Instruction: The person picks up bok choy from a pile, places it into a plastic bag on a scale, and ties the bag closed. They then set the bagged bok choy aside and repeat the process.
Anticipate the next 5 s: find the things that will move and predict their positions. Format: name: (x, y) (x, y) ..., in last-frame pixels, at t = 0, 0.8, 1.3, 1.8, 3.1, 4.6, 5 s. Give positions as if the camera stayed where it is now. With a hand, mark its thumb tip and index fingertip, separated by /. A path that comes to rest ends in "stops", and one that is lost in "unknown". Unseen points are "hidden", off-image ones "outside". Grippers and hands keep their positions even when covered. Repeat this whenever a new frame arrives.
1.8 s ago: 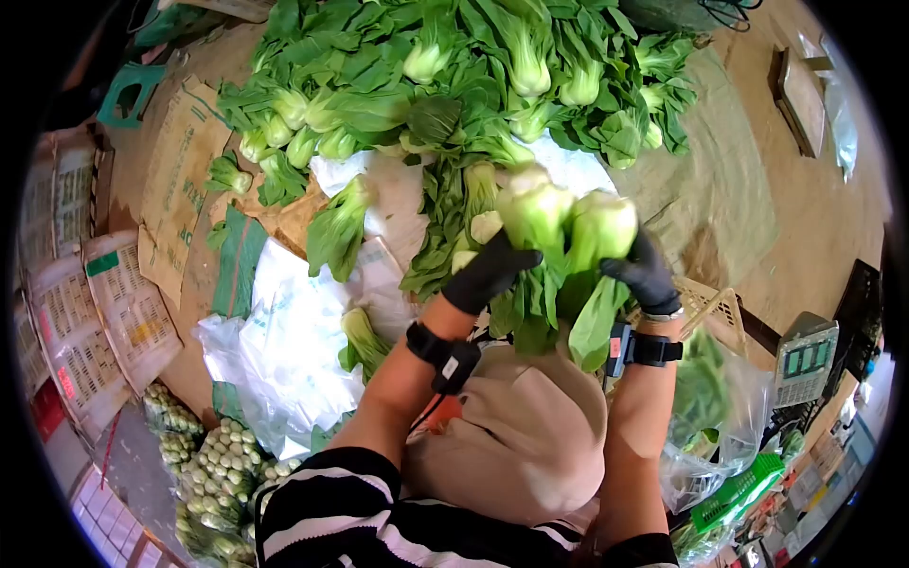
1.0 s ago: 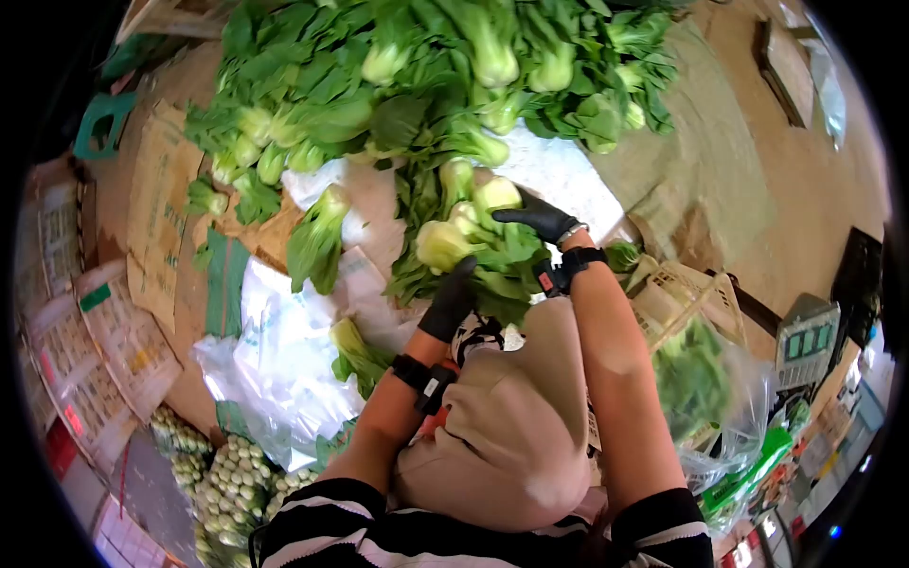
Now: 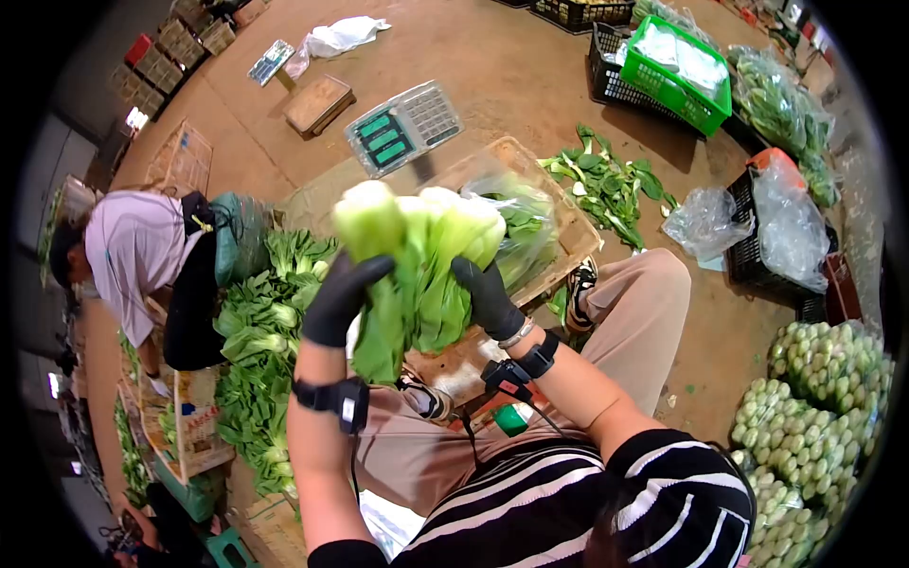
bunch of bok choy: (418, 263) (494, 225) (506, 198) (516, 209) (494, 201) hidden hidden
clear plastic bag: (514, 227) (514, 227) (514, 227) (514, 227) (477, 170) (453, 246) (469, 235)
left hand: (388, 254)/(395, 229) (508, 191)/(504, 194) (515, 168)/(519, 163) (513, 188)/(502, 150) (526, 219)/(526, 181) (409, 274)/(400, 273) (305, 349)/(293, 331)
right hand: (448, 266)/(440, 227) (521, 223)/(493, 215) (532, 204)/(523, 199) (527, 223)/(531, 214) (549, 126)/(539, 133) (438, 258)/(435, 253) (452, 213)/(435, 210)

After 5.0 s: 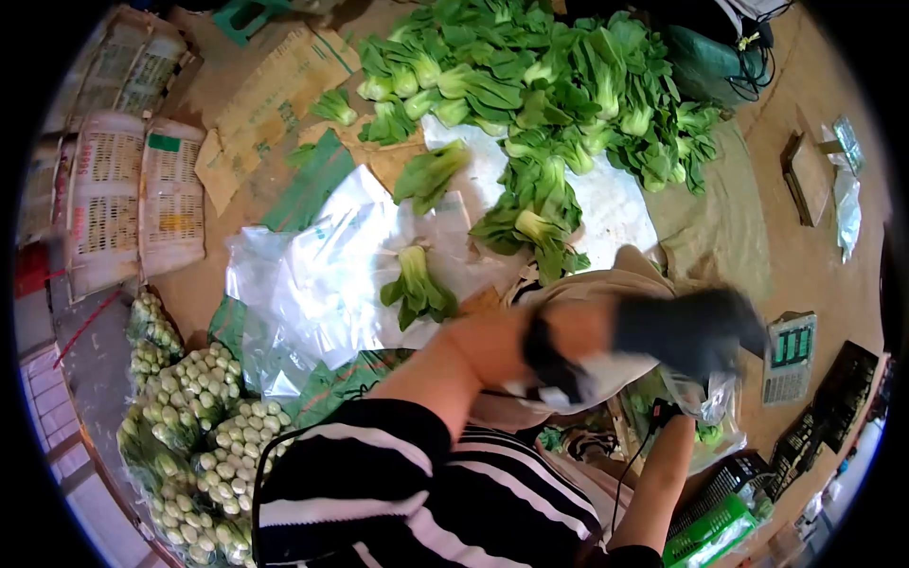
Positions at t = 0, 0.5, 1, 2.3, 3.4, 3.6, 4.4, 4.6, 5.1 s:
clear plastic bag: (692, 405) (694, 380) stops
bunch of bok choy: (544, 239) (544, 239) (573, 242) (560, 250) (603, 219) (669, 216) (665, 492) (701, 454) (683, 388)
small bunch of bok choy: hidden hidden (485, 176) (485, 176) (486, 180) (533, 152) (668, 494) (699, 456) (680, 398)
left hand: (706, 348)/(728, 330) (533, 224)/(540, 206) (581, 215)/(582, 197) (512, 248)/(510, 212) (503, 186)/(489, 157) (522, 157)/(525, 112) (695, 463)/(695, 462) (719, 411)/(720, 410) (679, 356)/(671, 341)
right hand: (710, 379)/(718, 363) (740, 394)/(736, 377) (583, 244)/(595, 223) (566, 242)/(567, 237) (609, 211)/(609, 201) (667, 226)/(681, 198) (702, 489)/(707, 467) (736, 441)/(741, 418) (700, 367)/(715, 339)

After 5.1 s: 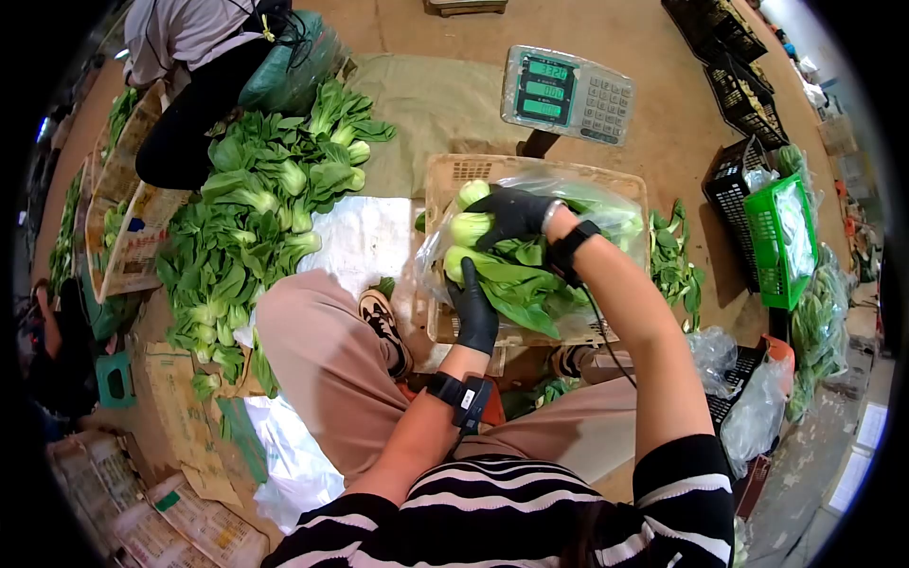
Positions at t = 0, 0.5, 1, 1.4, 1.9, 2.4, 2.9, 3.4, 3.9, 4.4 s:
clear plastic bag: (547, 241) (545, 246) (546, 250) (541, 252) (553, 253) (553, 249) (554, 252) (578, 249) (574, 273) (557, 268)
bunch of bok choy: (508, 263) (515, 262) (519, 266) (517, 263) (512, 261) (506, 241) (502, 249) (508, 244) (515, 258) (517, 265)
small bunch of bok choy: (500, 281) (515, 276) (520, 286) (519, 281) (505, 281) hidden hidden hidden hidden hidden
left hand: (463, 258)/(460, 252) (502, 258)/(475, 248) (508, 269)/(479, 264) (508, 249)/(482, 225) (451, 212)/(432, 188) (465, 145)/(467, 148) (460, 206)/(469, 204) (466, 184)/(499, 189) (472, 184)/(503, 195) (460, 197)/(485, 194)
right hand: (482, 240)/(468, 205) (487, 227)/(487, 190) (494, 236)/(470, 218) (502, 244)/(481, 189) (495, 272)/(480, 203) (497, 269)/(497, 238) (491, 255)/(473, 228) (480, 281)/(473, 227) (550, 235)/(560, 217) (703, 269)/(704, 261)

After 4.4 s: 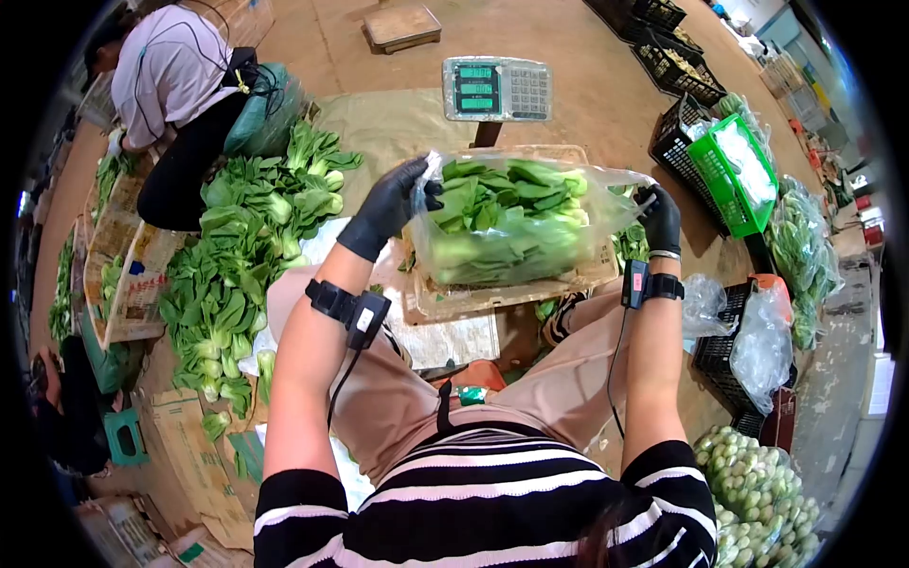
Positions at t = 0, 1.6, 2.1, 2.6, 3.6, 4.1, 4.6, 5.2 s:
clear plastic bag: (514, 220) (484, 209) (494, 220) (499, 210) (525, 201) (521, 213) stops
bok choy head: hidden (333, 438) (333, 438) (333, 438) (333, 438) (319, 415) (278, 353) (278, 353)
left hand: (417, 159)/(436, 157) (466, 170)/(467, 174) (421, 173)/(431, 167) (429, 167)/(442, 161) (321, 256)/(331, 230) (338, 409)/(314, 422) (263, 306)/(270, 310) (254, 302)/(254, 296)
right hand: (641, 188)/(641, 184) (451, 221)/(443, 205) (468, 239)/(454, 212) (457, 219)/(448, 203) (483, 219)/(471, 204) (377, 243)/(365, 228) (331, 291)/(327, 275) (314, 271)/(314, 276)

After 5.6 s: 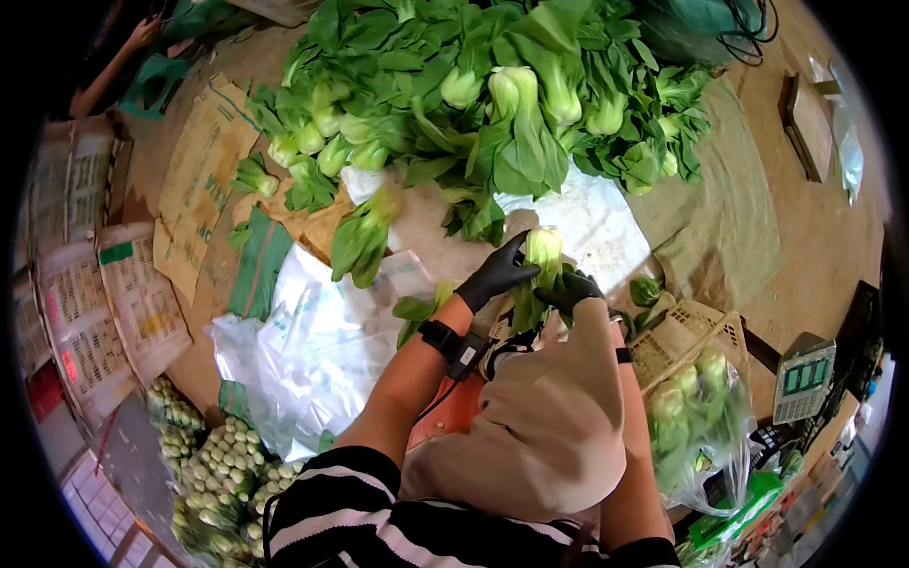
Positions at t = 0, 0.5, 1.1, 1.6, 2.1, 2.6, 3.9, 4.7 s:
bunch of bok choy: (540, 270) (565, 289) (537, 305) (462, 317) (532, 293) outside (705, 536) (723, 532)
bok choy head: (426, 310) (442, 318) (456, 326) (446, 314) hidden hidden hidden hidden
left hand: (537, 266)/(529, 223) (509, 112)/(491, 104) (442, 319)/(439, 289) (427, 304)/(429, 293) (439, 276)/(449, 239) outside (745, 520)/(742, 497) (747, 516)/(746, 501)
right hand: (540, 289)/(553, 269) (563, 273)/(570, 250) (526, 285)/(534, 268) (468, 290)/(466, 285) (652, 367)/(640, 234) outside (705, 548)/(720, 523) (712, 557)/(724, 539)

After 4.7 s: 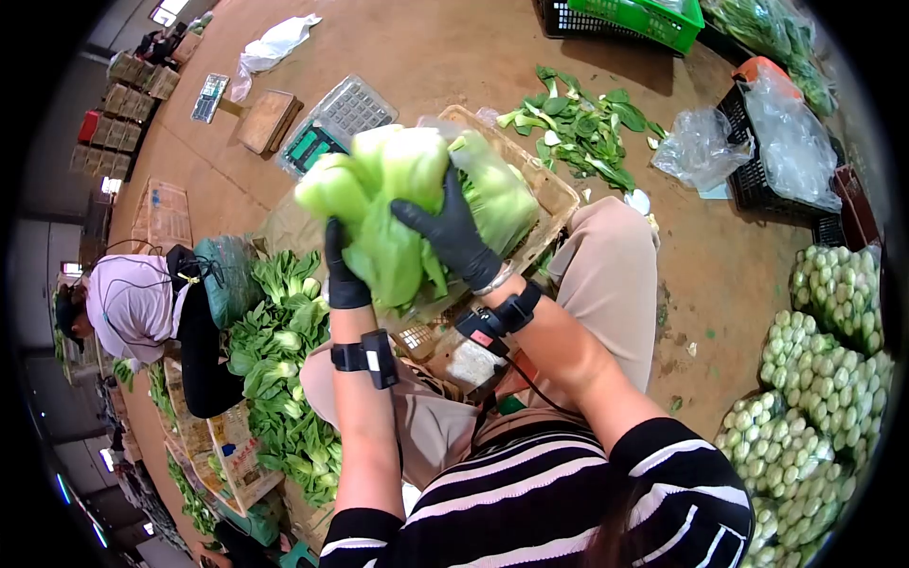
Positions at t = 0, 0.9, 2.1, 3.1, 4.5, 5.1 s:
clear plastic bag: (490, 199) (490, 199) (428, 210) (428, 226) (414, 237) (414, 237)
bunch of bok choy: (386, 206) (448, 197) (440, 201) (432, 204) hidden hidden
bok choy head: hidden hidden hidden hidden (332, 420) (319, 373)
left hand: (333, 218)/(361, 194) (432, 168)/(439, 159) (489, 204)/(451, 151) (469, 198)/(443, 158) (309, 416)/(313, 416) (312, 379)/(301, 372)
right hand: (401, 205)/(428, 156) (484, 191)/(486, 178) (489, 142)/(497, 132) (443, 93)/(437, 102) (361, 370)/(346, 357) (309, 372)/(309, 359)

